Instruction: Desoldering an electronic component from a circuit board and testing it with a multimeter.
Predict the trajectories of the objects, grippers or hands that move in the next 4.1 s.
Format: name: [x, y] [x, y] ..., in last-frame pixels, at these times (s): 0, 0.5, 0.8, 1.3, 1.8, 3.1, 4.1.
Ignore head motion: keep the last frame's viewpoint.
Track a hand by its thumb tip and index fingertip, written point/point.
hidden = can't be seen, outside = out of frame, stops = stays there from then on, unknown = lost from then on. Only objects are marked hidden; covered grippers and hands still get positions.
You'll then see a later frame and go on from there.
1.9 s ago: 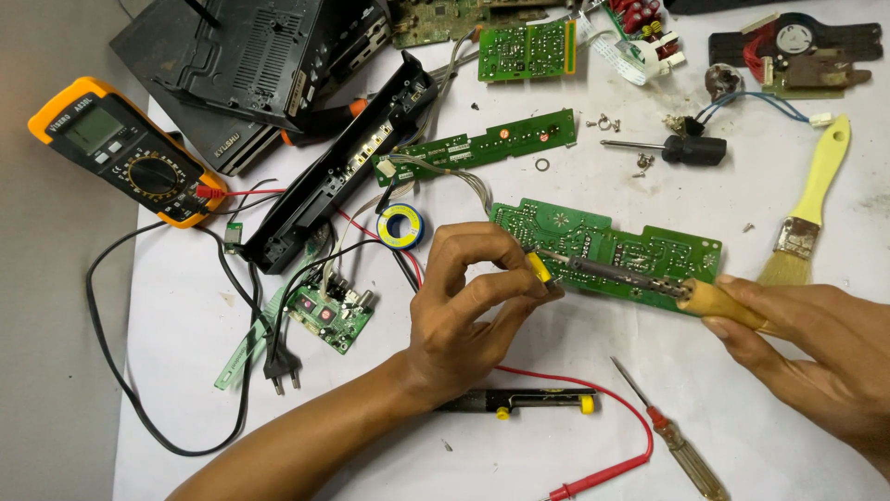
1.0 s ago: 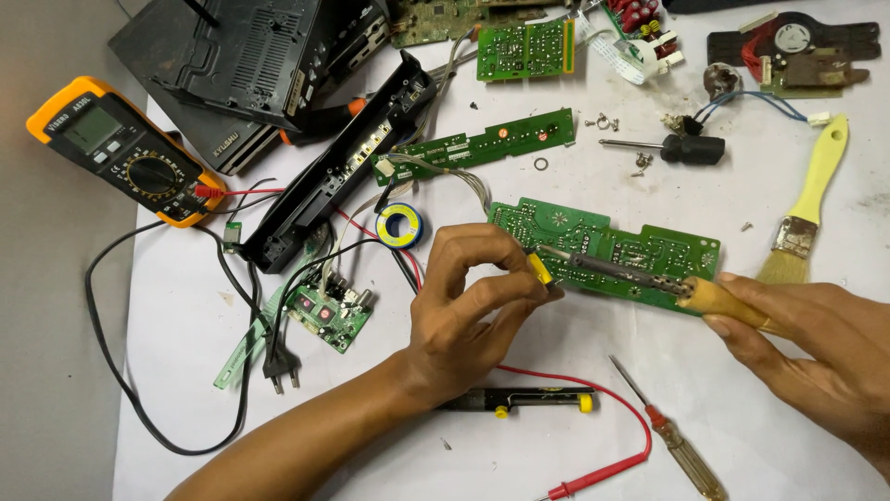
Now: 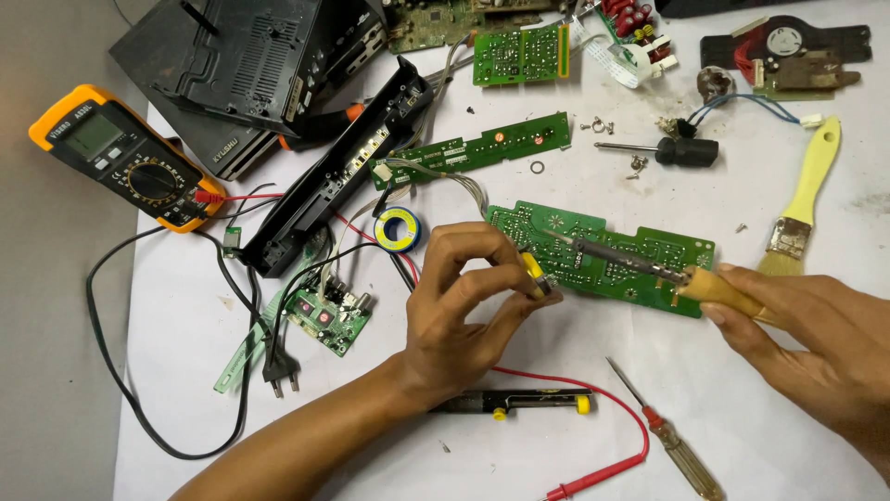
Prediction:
soldering iron with wooden handle: [690, 283] [772, 211] outside [853, 174] [826, 210] [742, 300] [722, 288]
small yellow and black transformer: [535, 270] [505, 231] [496, 234] [511, 260] [519, 265] [540, 260] [557, 278]
left hand: [547, 283]/[529, 278] [515, 249]/[489, 215] [495, 236]/[481, 213] [505, 243]/[504, 238] [507, 248]/[517, 238] [519, 245]/[513, 256] [535, 260]/[525, 277]
right hand: [711, 309]/[733, 269] [787, 246]/[814, 206] outside [865, 196]/outside [842, 242]/[875, 194] [762, 330]/[784, 282] [741, 318]/[760, 268]

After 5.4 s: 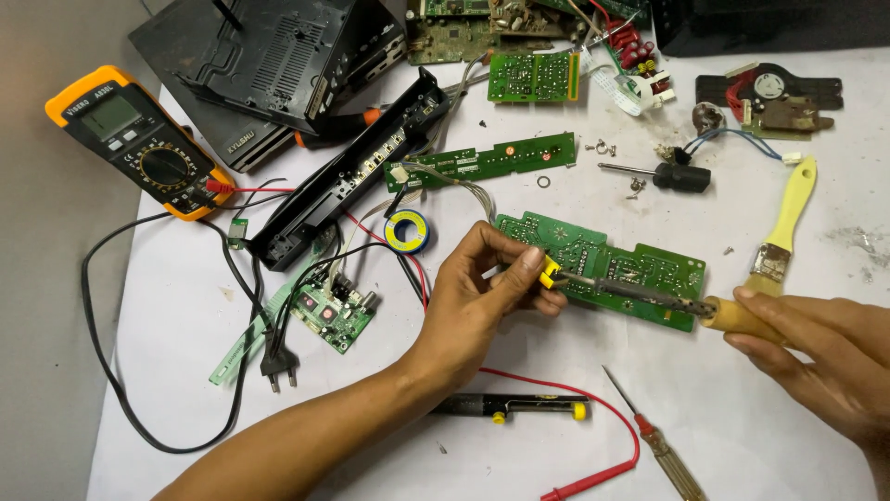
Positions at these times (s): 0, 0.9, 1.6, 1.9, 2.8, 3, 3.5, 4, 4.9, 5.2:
right hand: [731, 339]/[754, 296] [731, 331]/[751, 286] [732, 337]/[757, 292] [732, 340]/[750, 295] [728, 336]/[753, 297] [729, 337]/[748, 292] [729, 330]/[746, 288] [741, 334]/[764, 295] [735, 337]/[757, 292] [744, 331]/[775, 288]

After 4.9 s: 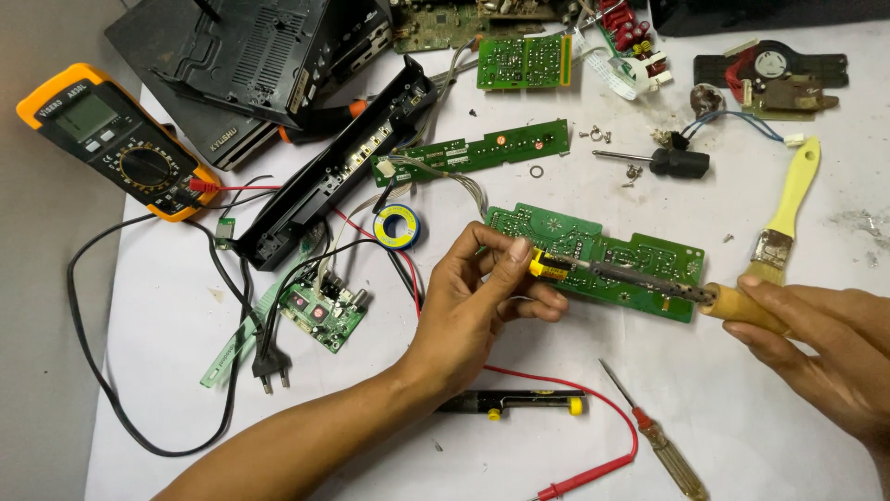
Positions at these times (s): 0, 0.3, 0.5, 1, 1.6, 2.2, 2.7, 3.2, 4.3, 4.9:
soldering iron with wooden handle: [715, 299] [724, 293] [745, 263] [747, 240] [743, 281] [710, 315] [716, 316] [715, 315] [723, 319] [716, 317]
small yellow and black transformer: [548, 266] [543, 260] [528, 256] [513, 310] [499, 301] stops
left hand: [523, 248]/[518, 261] [519, 245]/[516, 255] [520, 243]/[506, 238] [504, 325]/[522, 302] [504, 288]/[503, 252] [507, 265]/[505, 237] stops
right hand: [732, 327]/[755, 281] [742, 321]/[773, 276] [766, 297]/[785, 250] [770, 269]/[784, 234] [771, 311]/[775, 267] [751, 352]/[751, 307] [755, 353]/[755, 308] [758, 353]/[755, 307] [762, 356]/[764, 311] [760, 359]/[756, 310]

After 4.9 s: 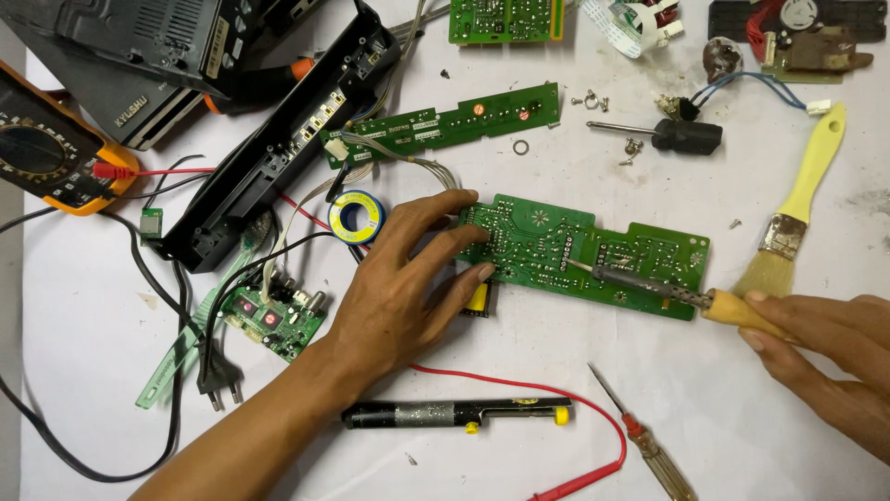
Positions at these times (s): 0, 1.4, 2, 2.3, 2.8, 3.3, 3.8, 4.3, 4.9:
soldering iron with wooden handle: [715, 305] [795, 245] [820, 326] outside outside outside [825, 240] [787, 282] [764, 291]
wide green notched circuit board: [583, 255] [583, 255] [583, 255] [583, 255] [583, 255] [586, 258] [576, 237] stops
left hand: [488, 263]/[483, 234] [490, 258]/[485, 233] outside outside outside [509, 284]/[489, 222] [501, 280]/[477, 205] [497, 293]/[475, 209] [496, 293]/[481, 211]
right hand: [759, 350]/[759, 299] [845, 306]/[851, 248] [879, 397]/outside outside outside outside outside/[885, 239] outside/[854, 283] [858, 294]/[835, 295]

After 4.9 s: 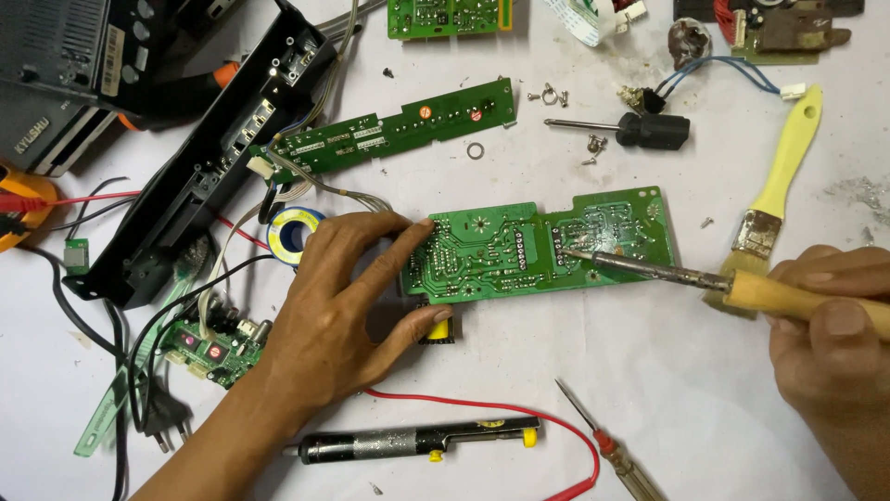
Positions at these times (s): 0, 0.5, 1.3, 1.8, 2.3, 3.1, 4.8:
soldering iron with wooden handle: [738, 288] [741, 296] [739, 299] [757, 293] [739, 304] [716, 289] [776, 339]
left hand: [451, 312]/[428, 226] [449, 311]/[427, 228] [447, 312]/[426, 229] [446, 313]/[424, 230] [446, 313]/[424, 229] [440, 320]/[426, 250] [431, 310]/[427, 262]
right hand: [834, 290]/[811, 290] [833, 300]/[816, 295] [837, 313]/[813, 295] [828, 289]/[827, 282] [835, 319]/[820, 287] [810, 311]/[779, 283] [858, 344]/[821, 331]

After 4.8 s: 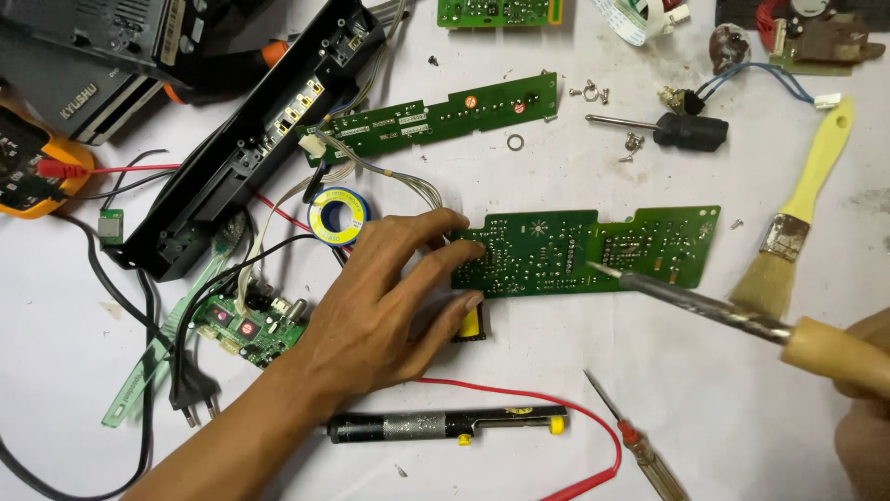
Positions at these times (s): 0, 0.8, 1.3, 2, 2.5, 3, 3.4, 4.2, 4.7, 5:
soldering iron with wooden handle: [798, 342] [732, 331] [731, 327] [728, 352] [753, 334] [739, 330] [737, 328] [748, 328] [735, 324] [733, 324]
right hand: [882, 350]/[844, 336] [828, 383]/[822, 337] [828, 366]/[819, 330] [808, 390]/[836, 362] [857, 374]/[858, 342] [831, 356]/[833, 338] [833, 375]/[829, 338] [856, 349]/[846, 335] [845, 358]/[832, 338] [846, 384]/[831, 337]

